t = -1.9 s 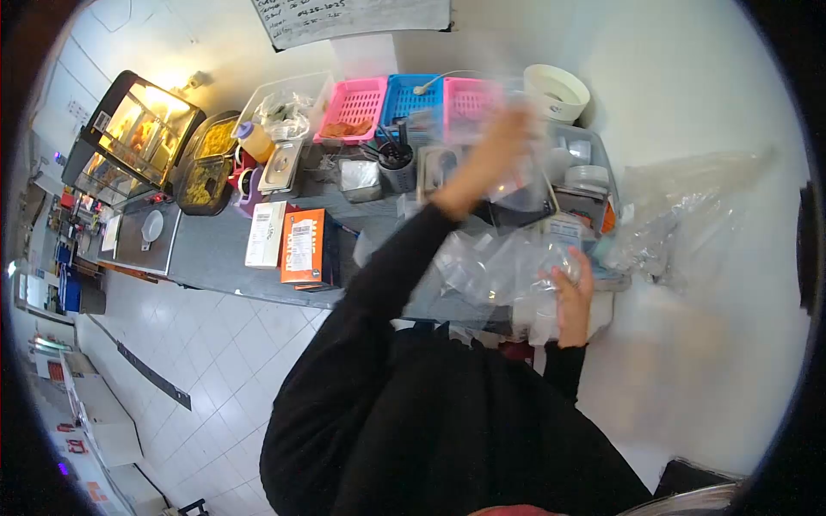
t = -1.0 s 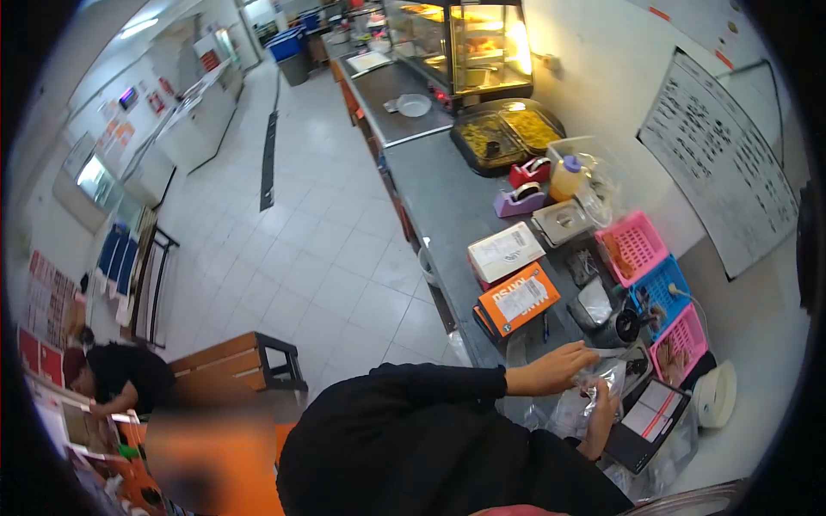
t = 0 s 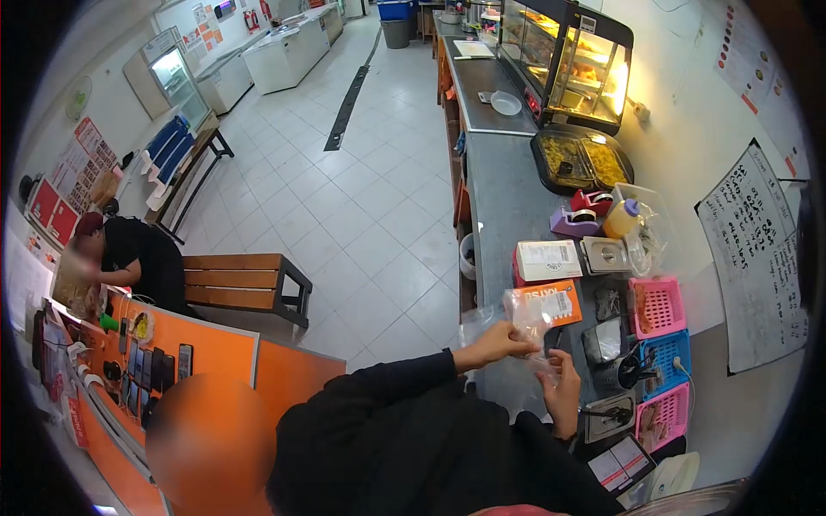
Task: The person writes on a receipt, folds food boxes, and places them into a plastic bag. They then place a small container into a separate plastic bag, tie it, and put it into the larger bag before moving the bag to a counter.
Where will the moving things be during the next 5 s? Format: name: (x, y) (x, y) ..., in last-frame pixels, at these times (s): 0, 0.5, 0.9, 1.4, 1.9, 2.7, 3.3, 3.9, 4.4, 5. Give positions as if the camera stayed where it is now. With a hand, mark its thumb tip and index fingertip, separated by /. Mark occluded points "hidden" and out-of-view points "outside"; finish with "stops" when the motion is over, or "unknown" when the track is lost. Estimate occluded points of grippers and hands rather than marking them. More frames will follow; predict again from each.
clear plastic carrier bag: (534, 338) (536, 328) (524, 319) (551, 347) (560, 410) (525, 405) (539, 384) (542, 360) stops
small clear plastic pouch: hidden hidden hidden hidden hidden hidden hidden (617, 345) (611, 311) (594, 304)
left hand: (536, 347)/(531, 348) (500, 301)/(494, 290) (518, 343)/(524, 329) (477, 300)/(468, 306) (545, 372)/(560, 359) (509, 367)/(506, 358) (550, 342)/(530, 352) (620, 324)/(616, 327) (617, 302)/(620, 301) (595, 273)/(596, 278)
right hand: (539, 372)/(551, 355) (579, 359)/(576, 367) (549, 335)/(560, 326) (617, 375)/(616, 382) (593, 425)/(600, 425) (582, 385)/(579, 380) (628, 327)/(629, 326) (640, 343)/(646, 346) (648, 348)/(654, 342) (617, 305)/(622, 304)

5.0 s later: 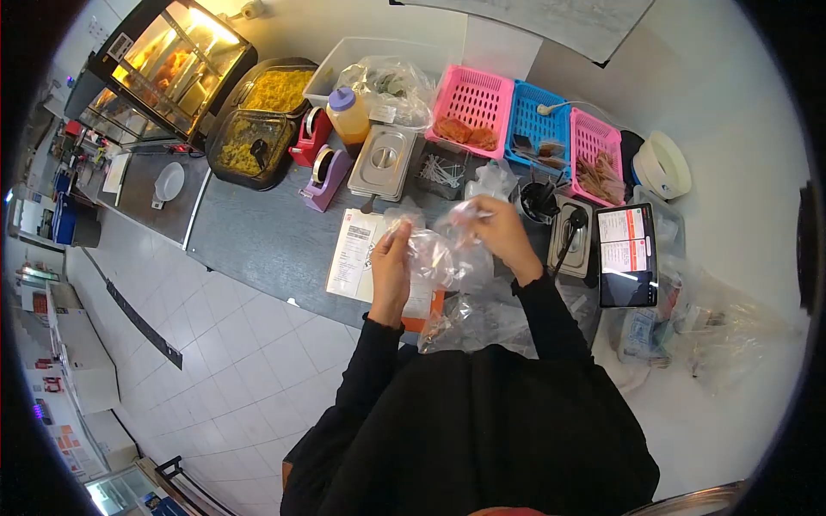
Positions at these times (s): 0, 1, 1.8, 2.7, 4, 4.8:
stack of orange and blue food boxes: (425, 304) (425, 304) (416, 285) (482, 270) (477, 304) (449, 307)
clear plastic carrier bag: (471, 325) (471, 325) (471, 325) (441, 337) (476, 284) (453, 302)
small clear plastic pouch: (445, 252) (538, 308) hidden hidden hidden hidden
left hand: (404, 228)/(411, 226) (455, 326)/(448, 307) (381, 318)/(394, 325) (399, 317)/(385, 314) (438, 306)/(451, 303) (417, 268)/(414, 237)
right hand: (463, 219)/(466, 211) (531, 335)/(527, 328) (451, 260)/(437, 265) (521, 234)/(483, 240) (513, 281)/(487, 277) (474, 364)/(484, 348)

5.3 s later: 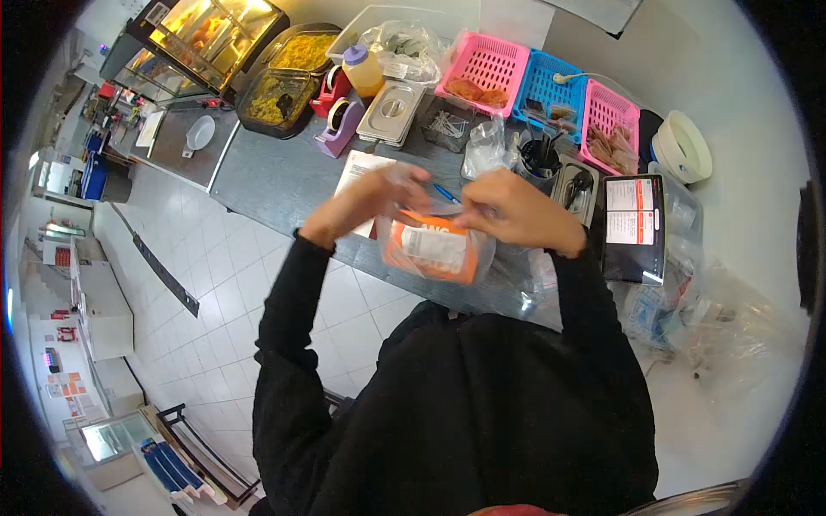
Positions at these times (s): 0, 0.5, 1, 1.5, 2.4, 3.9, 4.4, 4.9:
stack of orange and blue food boxes: (432, 246) (441, 240) (476, 221) (463, 231) (398, 205) (437, 252) stops
clear plastic carrier bag: (436, 235) (449, 248) (437, 238) (451, 223) (412, 212) (445, 247) (427, 236) (426, 235)
left hand: (407, 189)/(425, 186) (511, 309)/(495, 282) (486, 234)/(470, 196) (471, 233)/(481, 208) (408, 229)/(402, 210) (435, 257)/(429, 243) (430, 238)/(425, 232) (427, 231)/(428, 236)
right hand: (459, 230)/(478, 212) (432, 265)/(442, 231) (432, 244)/(431, 210) (504, 248)/(523, 219) (463, 144)/(457, 150) (445, 231)/(437, 229) (445, 234)/(438, 227) (444, 247)/(439, 241)

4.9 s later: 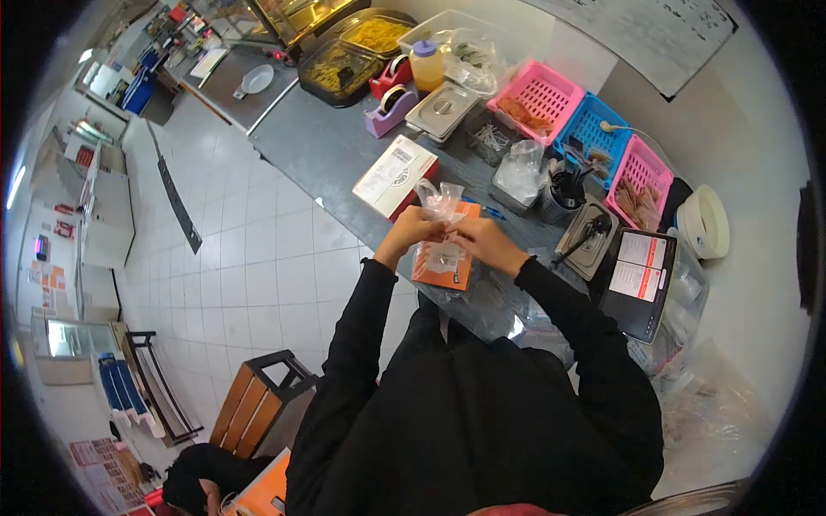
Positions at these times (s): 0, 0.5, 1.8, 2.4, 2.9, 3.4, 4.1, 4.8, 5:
stack of orange and blue food boxes: (445, 250) (445, 250) (459, 244) (488, 223) stops
clear plastic carrier bag: (443, 226) (452, 221) (458, 230) (482, 220) stops
clear plastic carrier bag: (516, 316) (516, 316) (516, 316) (516, 316) (516, 316) (528, 322) (522, 314) (501, 322) (473, 287)
left hand: (445, 223)/(444, 229) (458, 239)/(448, 230) (443, 255)/(429, 242) (485, 261)/(479, 273) (518, 330)/(528, 319) (501, 306)/(504, 298) (525, 302)/(531, 290) (486, 343)/(489, 336) (455, 308)/(458, 304)
right hand: (456, 241)/(453, 234) (469, 242)/(469, 236) (615, 265)/(633, 251) (616, 267)/(633, 253) (612, 268)/(629, 255) (611, 264)/(629, 251) (537, 312)/(552, 301) (526, 319)/(534, 308) (498, 283)/(519, 265)

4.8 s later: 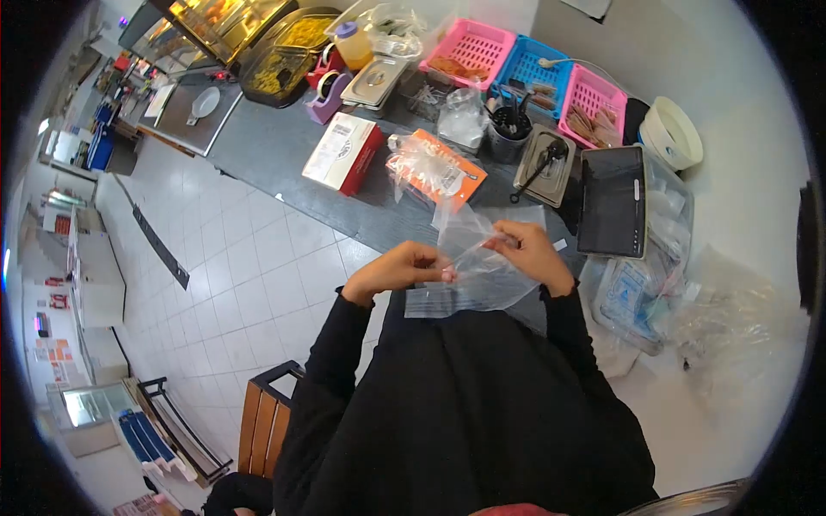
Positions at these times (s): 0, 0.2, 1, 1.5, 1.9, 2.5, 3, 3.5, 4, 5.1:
clear plastic carrier bag: (471, 264) (397, 230) (170, 184) (162, 127) (156, 89) (237, 85) (216, 65) (246, 151) (249, 142) (253, 148)
small clear plastic packet: hidden hidden hidden hidden hidden hidden (368, 57) (467, 109) (301, 90) hidden
left hand: (449, 280)/(454, 275) (409, 251)/(413, 248) (217, 205)/(209, 228) (233, 150)/(222, 156) (191, 147)/(183, 163) (283, 132)/(285, 122) (223, 112)/(198, 106) (239, 143)/(221, 124) (234, 125)/(240, 129) (240, 110)/(244, 125)
right hand: (486, 246)/(493, 235) (441, 211)/(461, 190) (278, 163)/(291, 175) (265, 146)/(275, 148) (311, 78)/(326, 95) (320, 88)/(325, 82) (324, 86)/(331, 87) (470, 120)/(474, 117) (302, 116)/(312, 105) (266, 184)/(269, 185)

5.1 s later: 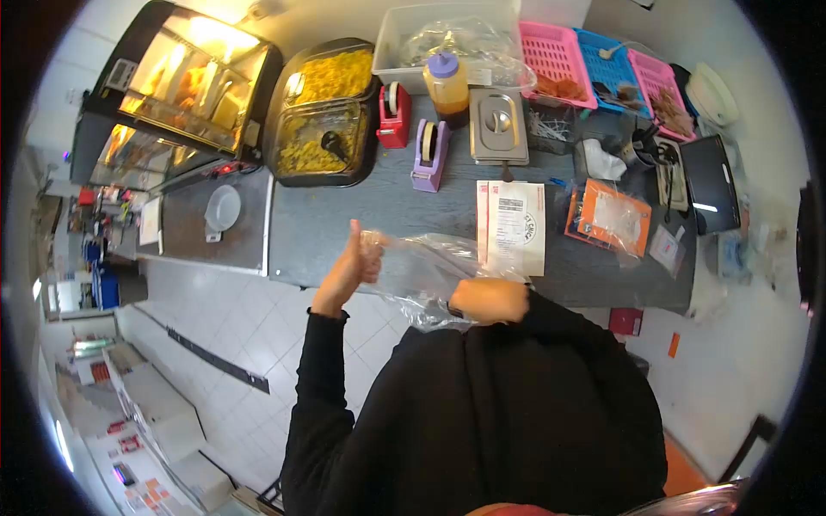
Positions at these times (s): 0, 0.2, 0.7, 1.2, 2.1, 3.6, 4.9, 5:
stack of red and white food boxes: (511, 227) (511, 227) (500, 236) (539, 251) (449, 273) (436, 281) (503, 278) (501, 277)
clear plastic carrier bag: (432, 277) (472, 292) (485, 314) (453, 278) (463, 268) (446, 273) (487, 280) (490, 281)
left hand: (368, 228)/(385, 247) (436, 236)/(431, 243) (488, 245)/(488, 226) (426, 240)/(414, 238) (492, 346)/(509, 333) (442, 194)/(448, 193) (515, 287)/(535, 266) (506, 292)/(525, 273)
right hand: (470, 313)/(469, 310) (528, 233)/(521, 233) (538, 219)/(520, 217) (599, 249)/(565, 228) (496, 281)/(481, 263) (474, 263)/(493, 266) (471, 298)/(481, 274) (492, 307)/(509, 283)

